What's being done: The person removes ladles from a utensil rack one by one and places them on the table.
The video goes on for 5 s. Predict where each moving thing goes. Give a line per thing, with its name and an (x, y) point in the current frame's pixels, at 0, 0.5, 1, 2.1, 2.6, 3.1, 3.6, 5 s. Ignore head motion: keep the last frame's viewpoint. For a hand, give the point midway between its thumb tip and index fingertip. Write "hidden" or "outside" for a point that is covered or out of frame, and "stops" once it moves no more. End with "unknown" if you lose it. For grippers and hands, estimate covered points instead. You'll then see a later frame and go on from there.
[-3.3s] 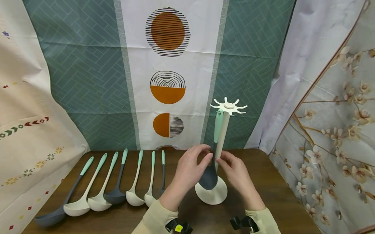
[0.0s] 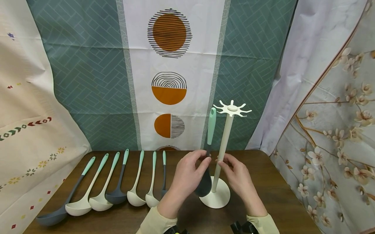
dark gray ladle with mint handle: (209, 152) (201, 156) (193, 158) (185, 162) (182, 163) (180, 164) (179, 168) hidden
left hand: (208, 159) (201, 162) (193, 163) (184, 166) (181, 168) (180, 169) (178, 173) unknown

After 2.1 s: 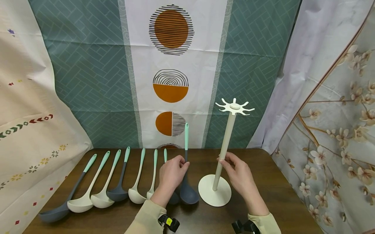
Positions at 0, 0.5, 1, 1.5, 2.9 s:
dark gray ladle with mint handle: (186, 161) (184, 161) (182, 162) (180, 166) hidden
left hand: (186, 165) (183, 166) (181, 167) (179, 171) unknown

